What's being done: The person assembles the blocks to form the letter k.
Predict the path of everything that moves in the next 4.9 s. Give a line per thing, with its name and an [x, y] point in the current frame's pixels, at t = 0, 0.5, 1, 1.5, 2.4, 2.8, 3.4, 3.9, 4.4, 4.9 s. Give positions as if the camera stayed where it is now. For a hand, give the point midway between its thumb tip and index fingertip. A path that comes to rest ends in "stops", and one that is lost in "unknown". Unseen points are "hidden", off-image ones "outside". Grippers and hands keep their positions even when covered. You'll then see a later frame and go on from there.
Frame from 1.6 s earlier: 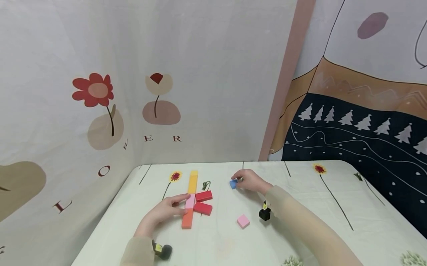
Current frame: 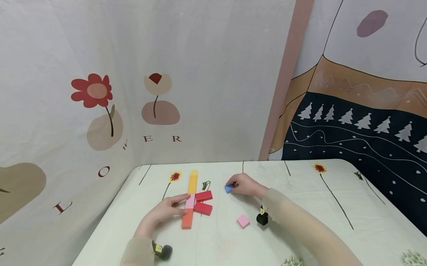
small blue block: [229, 188] [225, 190] [222, 191] [218, 193] stops
right hand: [222, 189] [219, 191] [215, 193] [212, 194] [208, 196] [208, 195] [208, 195] [212, 194] [225, 213] [236, 223]

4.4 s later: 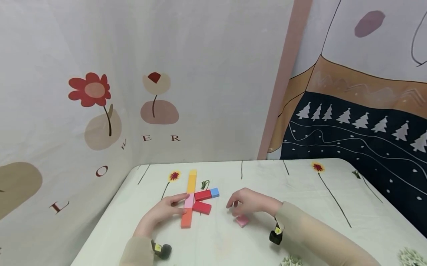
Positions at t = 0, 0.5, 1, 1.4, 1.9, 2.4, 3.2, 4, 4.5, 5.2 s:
small pink square block: [242, 221] [241, 221] [241, 220] [239, 221] [234, 220] [227, 217] [217, 213] [214, 211] [213, 211] hidden
right hand: [224, 212] [235, 222] [237, 222] [234, 223] [229, 222] [221, 220] [210, 217] [208, 214] [207, 214] unknown

